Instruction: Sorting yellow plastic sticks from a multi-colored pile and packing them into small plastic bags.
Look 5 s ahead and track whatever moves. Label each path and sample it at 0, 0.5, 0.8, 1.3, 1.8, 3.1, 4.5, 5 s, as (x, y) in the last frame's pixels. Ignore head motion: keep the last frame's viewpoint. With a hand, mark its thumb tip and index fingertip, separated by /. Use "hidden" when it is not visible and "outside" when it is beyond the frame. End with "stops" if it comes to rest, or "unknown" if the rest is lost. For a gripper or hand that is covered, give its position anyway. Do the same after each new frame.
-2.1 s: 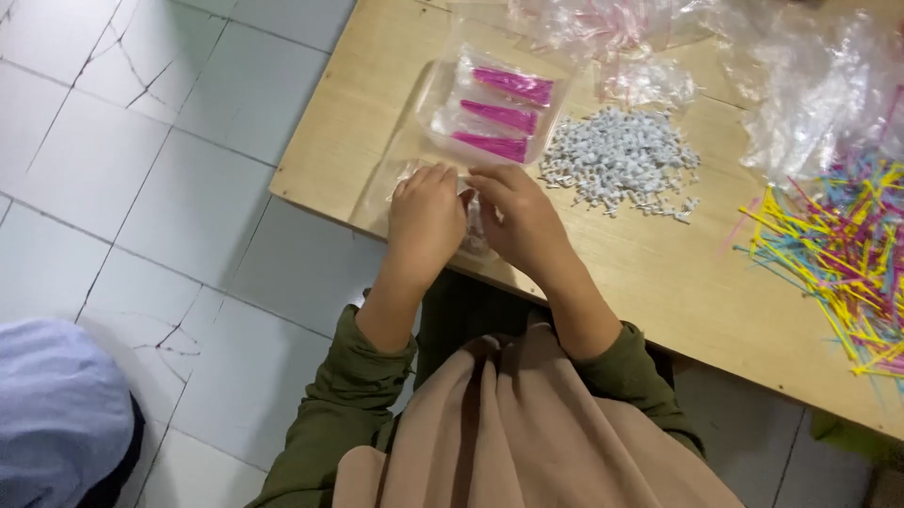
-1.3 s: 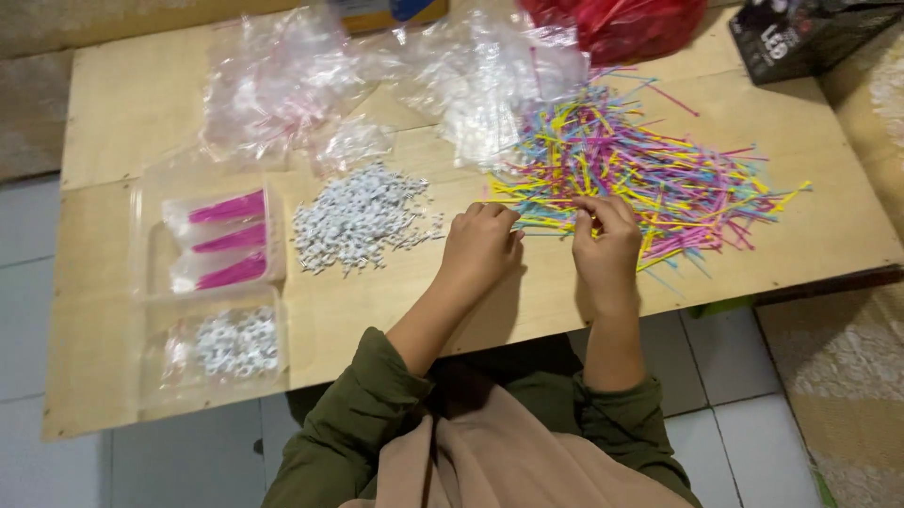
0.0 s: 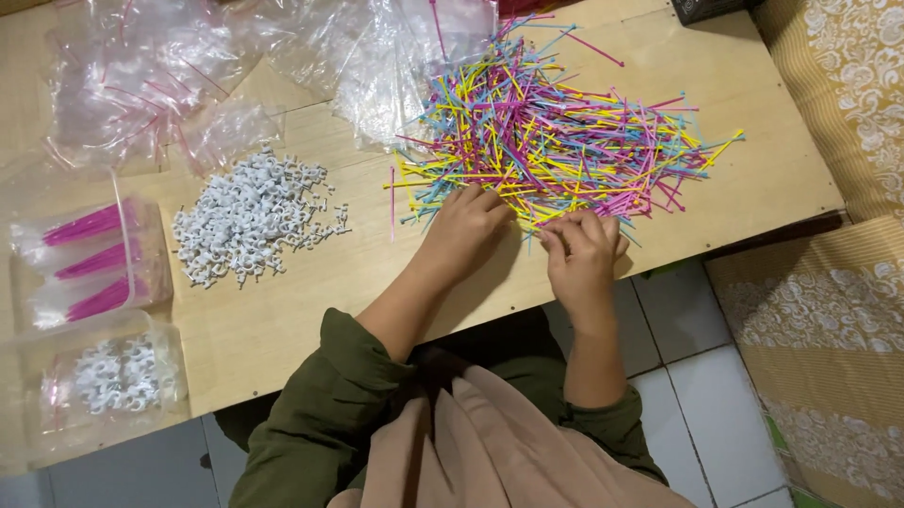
yellow plastic stick: hidden (546, 208) (544, 202) (483, 275) (468, 286) stops
yellow plastic stick: hidden hidden hidden hidden hidden hidden (482, 214) (469, 242)
left hand: (508, 226)/(508, 222) (523, 203)/(524, 203) (548, 207)/(542, 193) (478, 279)/(474, 271) (448, 244)/(444, 224) (394, 181)/(402, 188) (457, 209)/(459, 208) (439, 233)/(442, 225)
right hand: (539, 233)/(546, 235) (574, 204)/(586, 184) (549, 216)/(555, 196) (491, 269)/(493, 269) (482, 236)/(483, 234) (437, 201)/(443, 169) (499, 217)/(503, 223) (477, 233)/(484, 230)

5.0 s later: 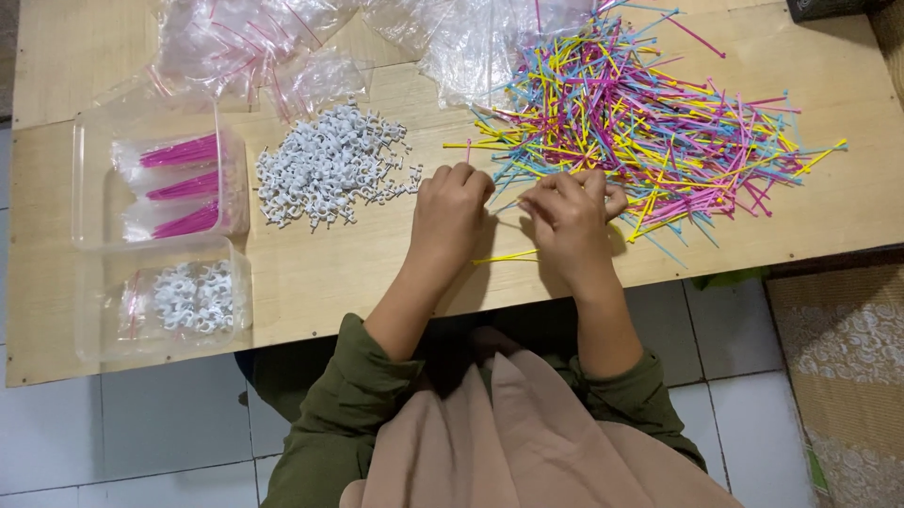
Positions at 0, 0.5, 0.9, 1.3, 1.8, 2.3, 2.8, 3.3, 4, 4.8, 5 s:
yellow plastic stick: (508, 214) (512, 261) (515, 261) (515, 261) hidden hidden hidden hidden hidden hidden hidden
yellow plastic stick: (479, 147) (479, 147) (469, 146) (470, 157) (494, 260) (506, 259) hidden hidden hidden hidden hidden
yellow plastic stick: hidden hidden hidden hidden hidden hidden (500, 143) (494, 150) (509, 256) (512, 258) hidden
left hand: (479, 204)/(484, 194) (480, 238)/(480, 229) (443, 156)/(445, 135) (428, 168)/(427, 161) (461, 245)/(459, 241) (477, 213)/(475, 196) (477, 134)/(477, 133) (466, 156)/(464, 149) (479, 236)/(479, 230) (473, 150)/(472, 151) (470, 154)/(470, 151)
right hand: (520, 204)/(526, 201) (529, 230)/(524, 225) (471, 167)/(466, 160) (501, 185)/(497, 189) (503, 235)/(501, 230) (522, 194)/(519, 188) (508, 154)/(509, 152) (503, 160)/(502, 154) (525, 225)/(522, 220) (498, 149)/(499, 148) (497, 151)/(495, 149)

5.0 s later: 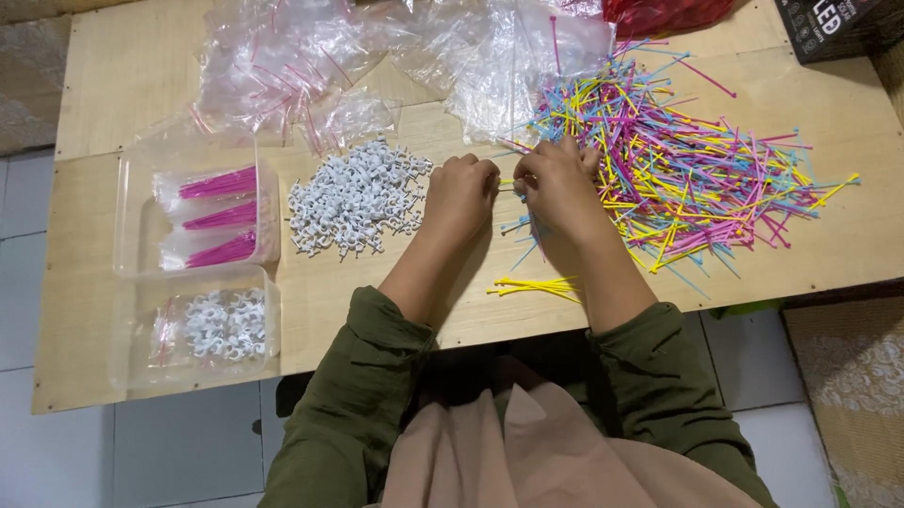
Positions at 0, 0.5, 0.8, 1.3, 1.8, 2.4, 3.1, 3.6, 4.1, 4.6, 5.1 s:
yellow plastic stick: (508, 182) (519, 180) (525, 183) (503, 204) (527, 290) hidden hidden hidden hidden hidden hidden
yellow plastic stick: hidden hidden hidden hidden hidden (575, 208) (564, 278) (538, 292) hidden hidden hidden
yellow plastic stick: hidden hidden hidden hidden hidden hidden hidden hidden hidden (645, 249) (595, 246)
left hand: (493, 186)/(493, 183) (490, 182)/(492, 171) (495, 189)/(497, 184) (469, 223)/(463, 215) (497, 289)/(490, 287) (561, 250)/(563, 224) (559, 263)/(578, 258) (508, 301)/(510, 295) (594, 281)/(600, 272) (630, 260)/(631, 257) (584, 259)/(577, 258)
right hand: (520, 183)/(518, 182) (542, 171)/(541, 170) (572, 156)/(570, 157) (544, 204)/(539, 179) (549, 284)/(548, 278) (567, 239)/(567, 221) (545, 283)/(549, 270) (538, 294)/(531, 290) (669, 278)/(670, 268) (675, 268)/(664, 246) (684, 257)/(686, 236)

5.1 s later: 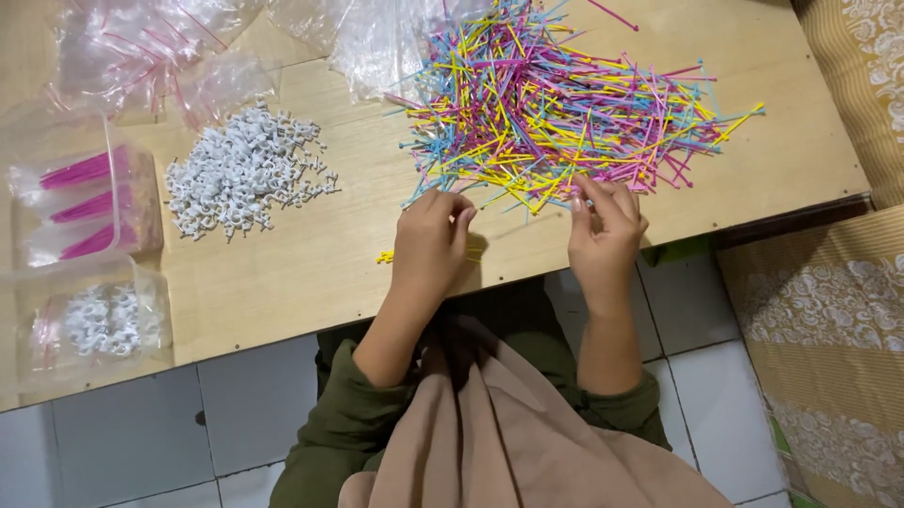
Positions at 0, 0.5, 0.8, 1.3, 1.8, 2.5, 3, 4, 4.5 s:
yellow plastic stick: (497, 199) (445, 249) (420, 256) (419, 254) hidden hidden hidden hidden hidden
yellow plastic stick: hidden hidden hidden (543, 198) (503, 208) (450, 251) hidden hidden hidden
yellow plastic stick: hidden hidden hidden hidden hidden hidden (502, 185) (431, 250) hidden
left hand: (474, 213)/(467, 212) (462, 263)/(434, 228) (403, 271)/(393, 251) (532, 222)/(526, 207) (476, 219)/(471, 218) (446, 226)/(444, 217) (484, 208)/(479, 185) (420, 257)/(416, 254) (459, 208)/(457, 191)
right hand: (576, 202)/(573, 179) (478, 241)/(462, 235) (432, 267)/(428, 255) (559, 206)/(548, 192) (530, 200)/(532, 187) (527, 206)/(532, 202) (534, 197)/(539, 195) (453, 248)/(457, 248) (509, 171)/(510, 168)

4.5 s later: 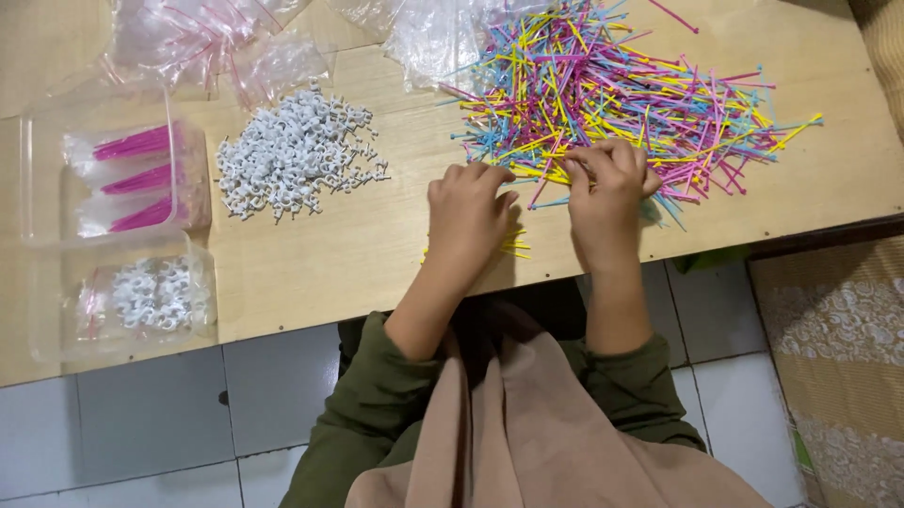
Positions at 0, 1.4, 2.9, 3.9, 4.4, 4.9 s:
yellow plastic stick: (538, 174) (489, 234) hidden hidden hidden hidden
yellow plastic stick: hidden hidden hidden (563, 172) (565, 177) (511, 215)
left hand: (512, 198)/(511, 181) (465, 211)/(461, 205) (456, 239)/(456, 225) (552, 176)/(553, 165) (546, 186)/(546, 176) (488, 224)/(490, 213)
right hand: (566, 163)/(568, 161) (527, 186)/(526, 175) (482, 245)/(483, 228) (567, 174)/(572, 174) (585, 166)/(586, 157) (525, 216)/(535, 189)

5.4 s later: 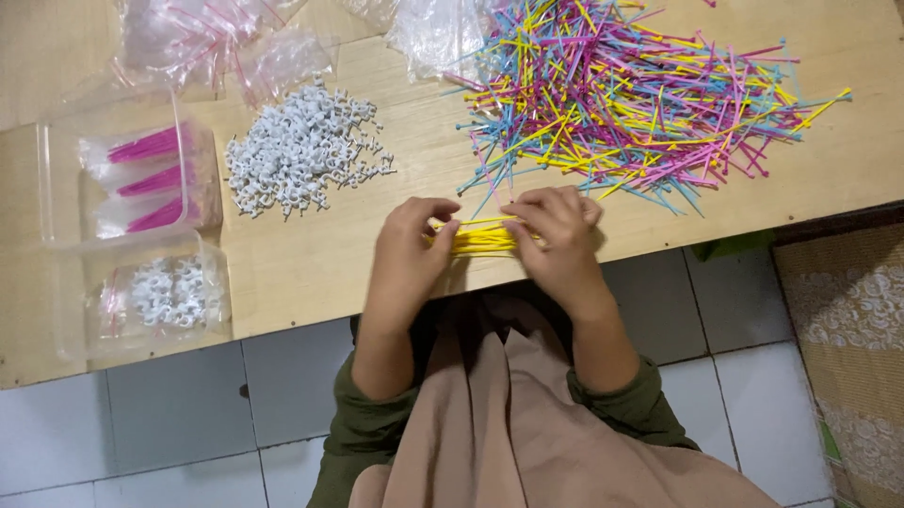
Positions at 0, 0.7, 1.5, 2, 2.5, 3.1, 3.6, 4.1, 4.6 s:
yellow plastic stick: hidden (578, 159) (487, 217) (469, 219) (469, 219) (469, 219) hidden hidden hidden
yellow plastic stick: hidden hidden hidden hidden hidden (601, 179) (490, 237) hidden hidden
yellow plastic stick: hidden hidden hidden hidden hidden hidden hidden (575, 165) (600, 130)
left hand: (457, 223)/(459, 207) (557, 167)/(556, 159) (470, 226)/(468, 216) (606, 194)/(598, 186) (569, 201)/(559, 180) (564, 207)/(565, 208) (476, 243)/(478, 239) (557, 170)/(556, 158) (563, 146)/(562, 142)
right hand: (504, 221)/(504, 213) (591, 156)/(595, 149) (551, 235)/(518, 213) (623, 202)/(621, 193) (613, 198)/(616, 189) (578, 198)/(578, 180) (500, 237)/(500, 236) (604, 152)/(603, 146) (619, 141)/(623, 130)

